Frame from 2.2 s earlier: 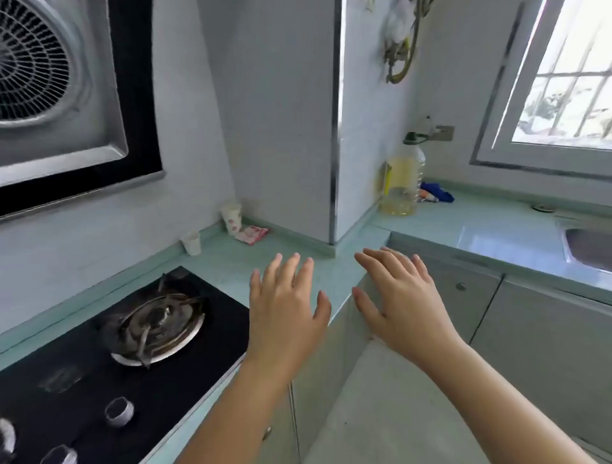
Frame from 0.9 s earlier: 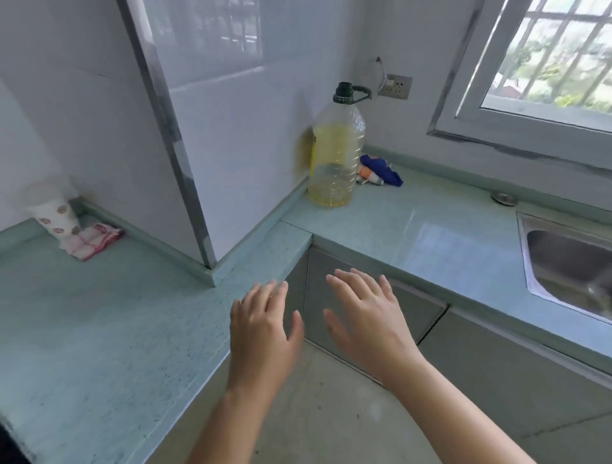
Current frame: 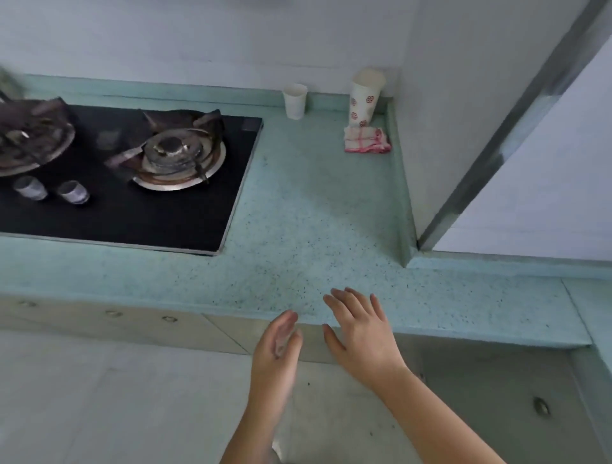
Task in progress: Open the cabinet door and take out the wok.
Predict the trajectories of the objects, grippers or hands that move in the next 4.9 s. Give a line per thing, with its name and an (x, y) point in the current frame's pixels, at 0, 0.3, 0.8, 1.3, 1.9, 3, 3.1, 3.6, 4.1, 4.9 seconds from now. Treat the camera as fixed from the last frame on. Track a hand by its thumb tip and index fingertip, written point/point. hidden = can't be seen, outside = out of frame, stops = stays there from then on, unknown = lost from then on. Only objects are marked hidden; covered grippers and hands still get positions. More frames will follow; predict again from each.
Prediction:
cabinet door with silver frame: (312, 345) (312, 345) (312, 345) (312, 345) (301, 351) (277, 391) (272, 396) (244, 419) (226, 419) (177, 415)
left hand: (300, 329)/(301, 309) (277, 330)/(271, 313) (275, 326)/(268, 313) (276, 320)/(266, 311) (283, 326)/(264, 320) (264, 364)/(247, 355) (258, 371)/(240, 357) (224, 394)/(207, 376) (196, 412)/(192, 386) (192, 395)/(147, 384)
right hand: (326, 325)/(327, 305) (289, 318)/(288, 294) (280, 312)/(282, 291) stops

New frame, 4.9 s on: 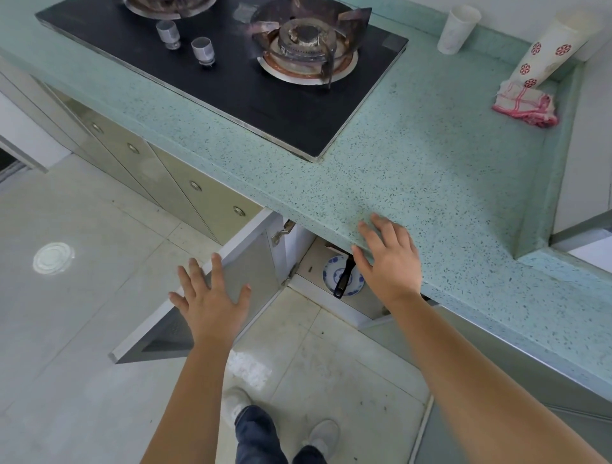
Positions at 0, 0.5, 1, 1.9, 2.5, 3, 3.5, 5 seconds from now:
left hand: (245, 280)/(211, 251) (296, 306)/(287, 280) (307, 285)/(306, 269) (337, 273)/(337, 265) (347, 285)/(350, 280) (348, 287)/(350, 285) (345, 290)/(347, 288) (327, 327)/(330, 322)
right hand: (357, 246)/(363, 228) (353, 252)/(363, 233) (329, 284)/(332, 273) (345, 265)/(353, 258) (343, 266)/(351, 264) (340, 269)/(340, 271) (339, 271)/(338, 276) (324, 304)/(325, 307)

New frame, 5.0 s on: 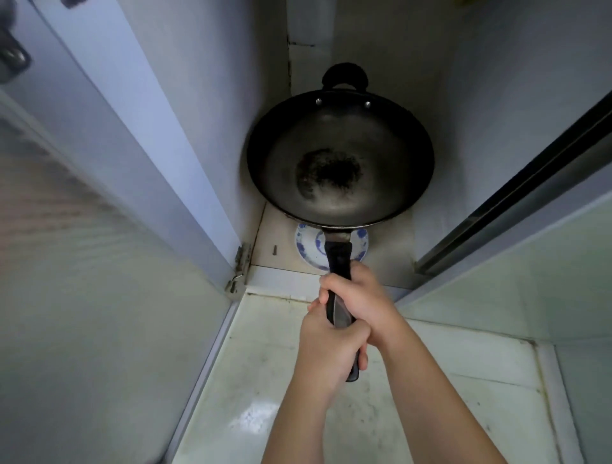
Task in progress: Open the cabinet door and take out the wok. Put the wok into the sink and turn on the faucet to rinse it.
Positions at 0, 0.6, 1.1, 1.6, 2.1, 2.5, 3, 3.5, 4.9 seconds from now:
black wok with long handle: (340, 160) (341, 185) (338, 322) hidden hidden hidden hidden hidden hidden
left hand: (351, 335)/(352, 320) outside unknown
right hand: (321, 287)/(326, 292) (349, 461)/outside unknown

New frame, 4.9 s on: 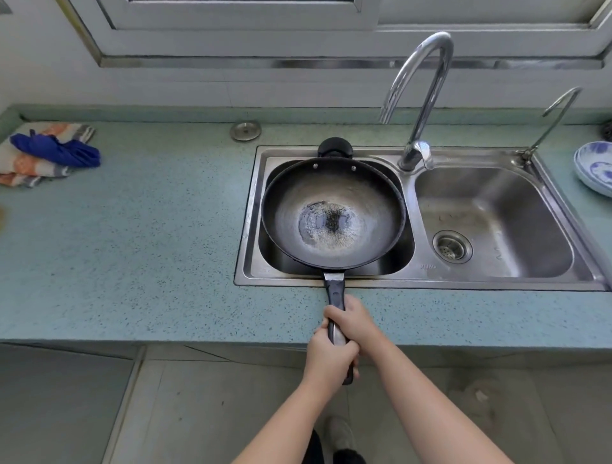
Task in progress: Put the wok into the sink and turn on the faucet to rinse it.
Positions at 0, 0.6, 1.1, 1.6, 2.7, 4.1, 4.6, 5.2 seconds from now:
left hand: (349, 349)/(353, 337) (356, 348)/(349, 336) (347, 295)/(337, 276) (394, 262)/(386, 253) (407, 245)/(392, 240) (336, 297)/(323, 273) (351, 336)/(326, 304) (351, 344)/(339, 312)
right hand: (322, 313)/(332, 312) (322, 312)/(333, 304) (376, 301)/(378, 294) (440, 229)/(438, 225) (429, 168)/(431, 167) (360, 281)/(362, 278) (344, 317)/(340, 311) (340, 314)/(332, 312)

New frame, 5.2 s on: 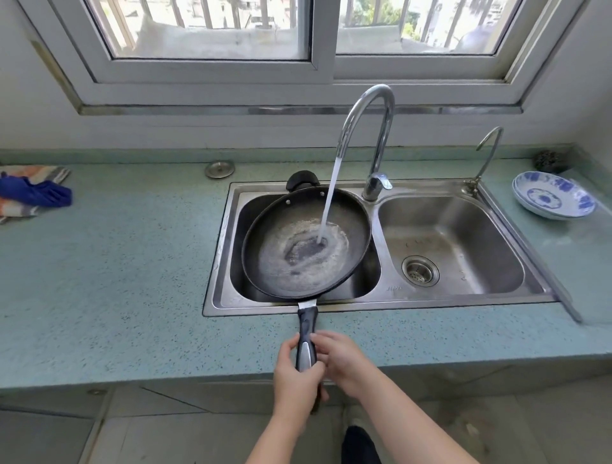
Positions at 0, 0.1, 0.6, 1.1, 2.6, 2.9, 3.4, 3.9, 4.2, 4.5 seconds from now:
black wok with long handle: (306, 243) (310, 242) (310, 244) (301, 246) (305, 246) (309, 237) (309, 230) (302, 227) (302, 230) (314, 224)
left hand: (319, 369)/(307, 336) (319, 370)/(309, 341) (335, 362)/(317, 338) (337, 351)/(308, 325) (319, 365)/(313, 359) (309, 371)/(307, 361) (305, 363)/(297, 359) (285, 354)/(286, 345) (297, 362)/(299, 366) (312, 353)/(314, 354)
right hand: (308, 338)/(301, 338) (306, 339)/(306, 335) (315, 339)/(312, 338) (319, 341)/(307, 344) (307, 339)/(305, 338) (304, 325)/(290, 329) (292, 315)/(285, 320) (277, 316)/(279, 320) (289, 322)/(294, 321) (300, 314)/(309, 313)

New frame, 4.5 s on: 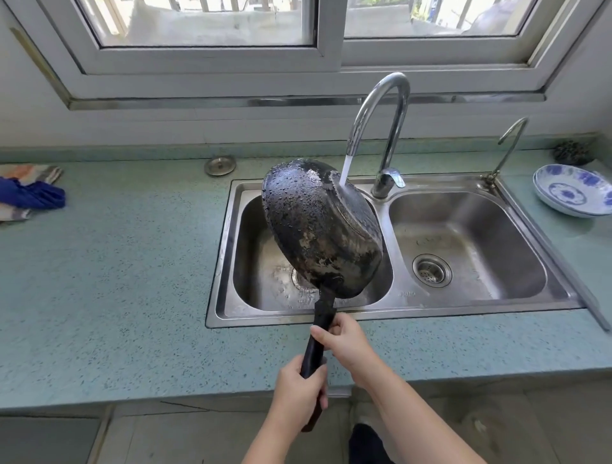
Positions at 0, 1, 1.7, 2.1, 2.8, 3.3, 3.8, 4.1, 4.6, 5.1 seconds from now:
black wok with long handle: (322, 228) (325, 216) (327, 219) (327, 218) (327, 218) (326, 219) (300, 222) (287, 223) (320, 220) (326, 224)
left hand: (323, 369)/(326, 371) (340, 343)/(337, 353) (342, 342)/(341, 353) (343, 340)/(342, 351) (345, 340)/(345, 349) (346, 348)/(342, 351) (318, 360)/(316, 365) (308, 356)/(308, 361) (315, 359)/(313, 349) (325, 365)/(315, 352)
right hand: (309, 327)/(319, 326) (309, 309)/(331, 306) (311, 309)/(329, 306) (311, 308)/(329, 305) (309, 309)/(329, 306) (314, 308)/(332, 308) (292, 315)/(309, 314) (285, 313)/(295, 311) (303, 312)/(297, 320) (314, 317)/(300, 330)

